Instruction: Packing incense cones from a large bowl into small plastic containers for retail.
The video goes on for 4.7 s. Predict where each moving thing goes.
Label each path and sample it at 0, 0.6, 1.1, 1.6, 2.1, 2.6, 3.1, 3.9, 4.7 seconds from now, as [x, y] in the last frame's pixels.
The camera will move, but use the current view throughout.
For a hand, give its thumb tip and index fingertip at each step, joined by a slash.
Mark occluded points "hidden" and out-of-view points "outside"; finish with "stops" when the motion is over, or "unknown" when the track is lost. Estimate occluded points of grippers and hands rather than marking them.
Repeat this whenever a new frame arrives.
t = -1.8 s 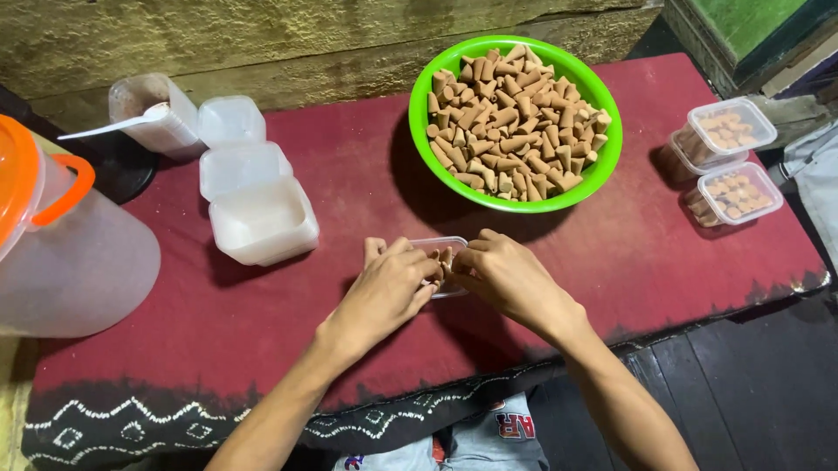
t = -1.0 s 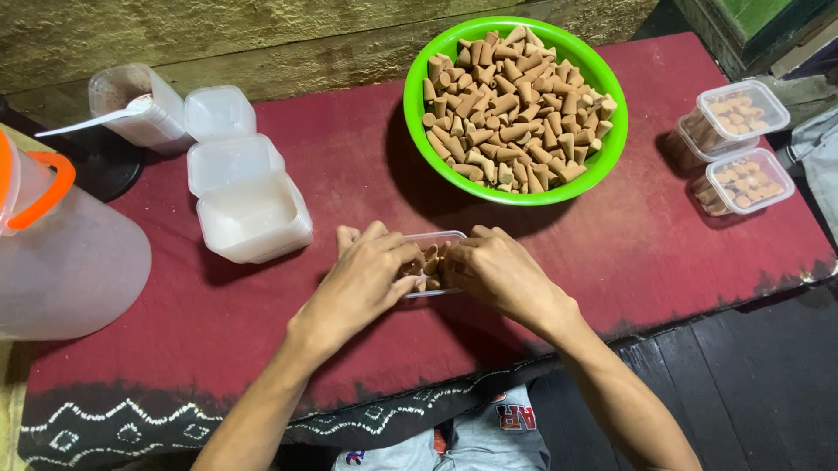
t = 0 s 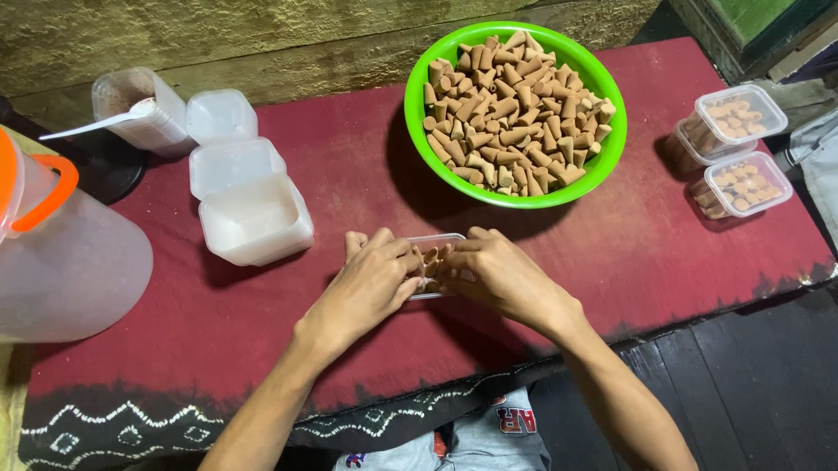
right hand: [442, 293]/[452, 284] [428, 286]/[446, 281] [431, 288]/[446, 282] [448, 284]/[466, 277] [453, 293]/[461, 283] [437, 295]/[454, 296] [439, 296]/[452, 295] [439, 297]/[454, 294] [455, 300]/[467, 294]

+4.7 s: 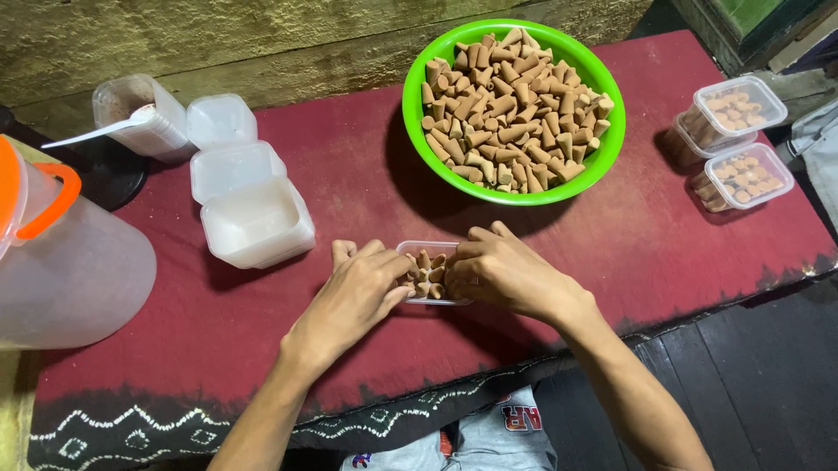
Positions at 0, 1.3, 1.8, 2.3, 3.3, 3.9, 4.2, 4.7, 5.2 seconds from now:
brown incense cone: hidden hidden hidden hidden hidden hidden [563, 57] [543, 70] [538, 49]
left hand: [409, 293]/[404, 289] [437, 182]/[434, 171] [440, 74]/[444, 72] [454, 85]/[460, 67] [455, 92]/[460, 73] [451, 97]/[452, 81] [445, 104]/[455, 83] [454, 104]/[455, 88] [494, 80]/[498, 61]
right hand: [456, 298]/[469, 292] [533, 156]/[531, 154] [527, 96]/[524, 86] [522, 83]/[517, 64] [543, 75]/[538, 43] [543, 72]/[530, 50] [562, 64]/[559, 58] [545, 81]/[545, 73] [544, 53]/[526, 49]

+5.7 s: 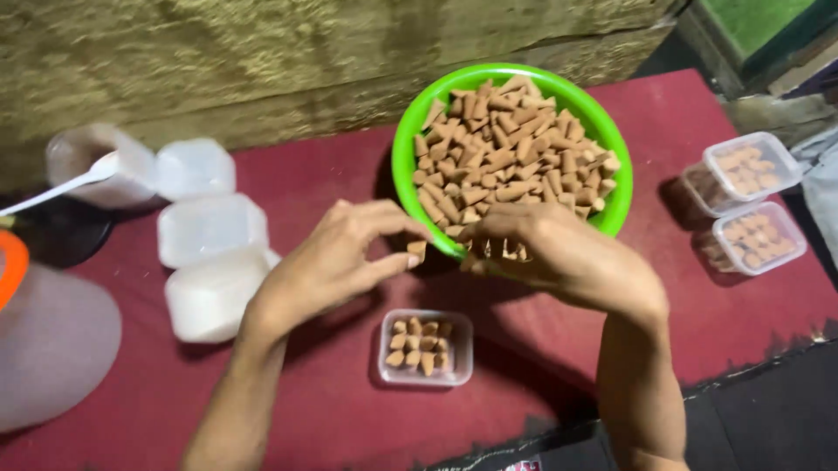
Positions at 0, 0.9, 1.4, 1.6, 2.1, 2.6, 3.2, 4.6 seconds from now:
brown incense cone: [416, 250] hidden hidden [409, 329] stops
brown incense cone: [467, 260] hidden hidden [425, 332] stops
left hand: [421, 261]/[432, 241] [397, 345]/[399, 334] [396, 349]/[396, 342] [388, 363]/[395, 356] [391, 363]/[398, 349] [401, 362]/[398, 349] [422, 278]/[425, 258] [431, 145]/[453, 124]
right hand: [477, 276]/[466, 256] [426, 349]/[432, 331] [428, 343]/[437, 346] [439, 356]/[448, 361] [436, 362]/[425, 354] [433, 362]/[421, 358] [541, 283]/[529, 262] [499, 155]/[497, 138]

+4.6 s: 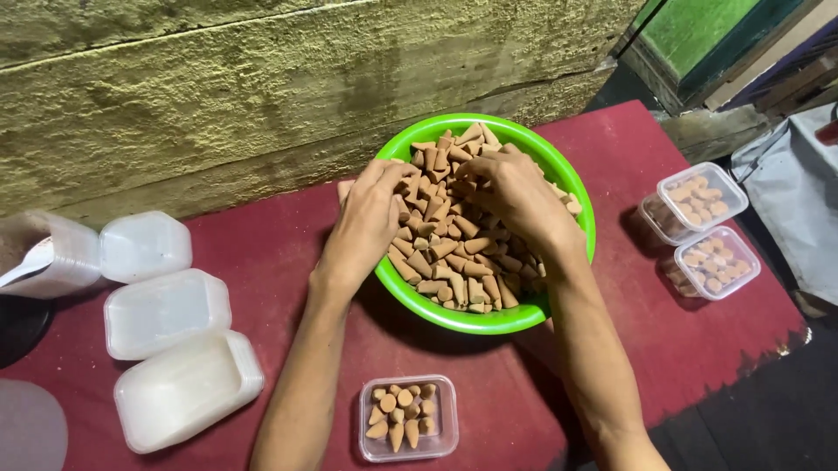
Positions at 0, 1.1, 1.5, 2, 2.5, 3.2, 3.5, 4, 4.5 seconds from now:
brown incense cone: hidden [435, 216] [431, 216] [438, 237] [404, 417] hidden hidden hidden hidden
brown incense cone: hidden [497, 210] [496, 213] [536, 258] [448, 414] hidden hidden hidden hidden
left hand: [396, 204]/[417, 181] [438, 233]/[429, 206] [435, 232]/[430, 209] [444, 243]/[451, 217] [402, 432]/[411, 403] [427, 420]/[423, 408] [411, 452]/[438, 427] [405, 438]/[440, 397] [398, 432]/[427, 402]
right hand: [465, 209]/[461, 192] [503, 217]/[496, 211] [504, 223]/[495, 211] [554, 267]/[532, 231] [463, 428]/[450, 407] [455, 418]/[458, 408] [461, 439]/[447, 428] [459, 430]/[441, 410] [458, 428]/[439, 408]

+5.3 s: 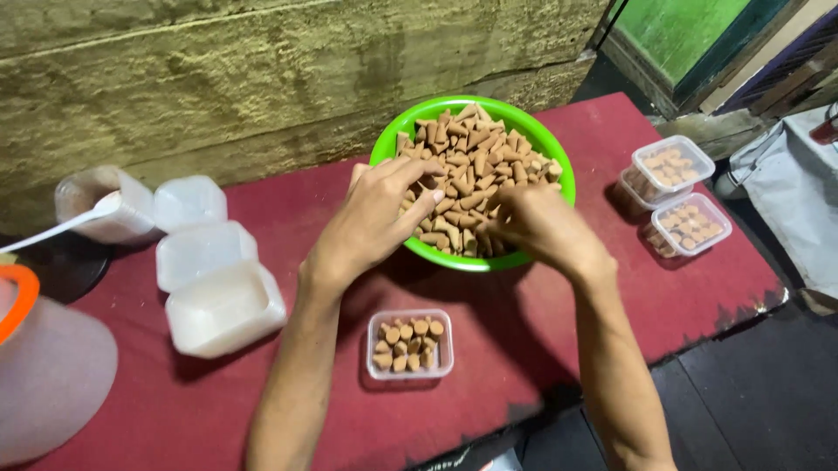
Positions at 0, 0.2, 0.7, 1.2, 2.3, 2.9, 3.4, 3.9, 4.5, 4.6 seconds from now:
brown incense cone: hidden hidden hidden hidden hidden [464, 193] [440, 169] [441, 175] stops
left hand: [440, 192]/[446, 171] [420, 184]/[421, 175] [408, 191]/[412, 177] [428, 191]/[433, 175] [450, 204]/[473, 184] [465, 204]/[465, 188] [435, 178]/[438, 163] [436, 179]/[440, 167] [430, 182]/[429, 167] [432, 189]/[432, 171]
right hand: [482, 232]/[488, 218] [473, 222]/[467, 211] [495, 180]/[486, 165] [476, 195]/[479, 185] [517, 168]/[509, 166] [559, 158]/[559, 146] [534, 165]/[536, 160] [535, 187]/[548, 166] [538, 183]/[542, 176] [526, 188]/[535, 178]

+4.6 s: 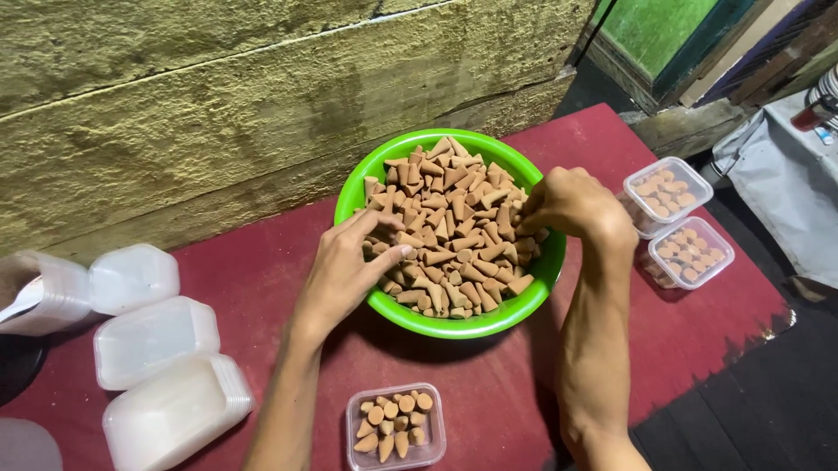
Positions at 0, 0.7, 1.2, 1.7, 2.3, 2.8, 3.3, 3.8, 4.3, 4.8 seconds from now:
brown incense cone: [410, 241] [404, 276] [402, 266] [411, 258] [410, 259] [400, 257] [425, 284] [379, 436] hidden hidden
brown incense cone: hidden hidden hidden hidden hidden [474, 261] [485, 272] [428, 455] hidden hidden
left hand: [405, 252]/[403, 231] [413, 288]/[416, 258] [408, 277]/[412, 252] [417, 271]/[419, 251] [416, 271]/[418, 250] [401, 271]/[408, 246] [421, 295]/[425, 260] [382, 455]/[387, 421] outside/[361, 462] [367, 451]/[365, 444]
right hand: [511, 232]/[520, 218] [518, 262]/[517, 245] [531, 250]/[524, 233] [524, 248]/[508, 230] [508, 262]/[513, 238] [480, 271]/[465, 242] [490, 287]/[489, 257] [425, 466]/[419, 445] outside/[366, 458] [389, 462]/[393, 456]

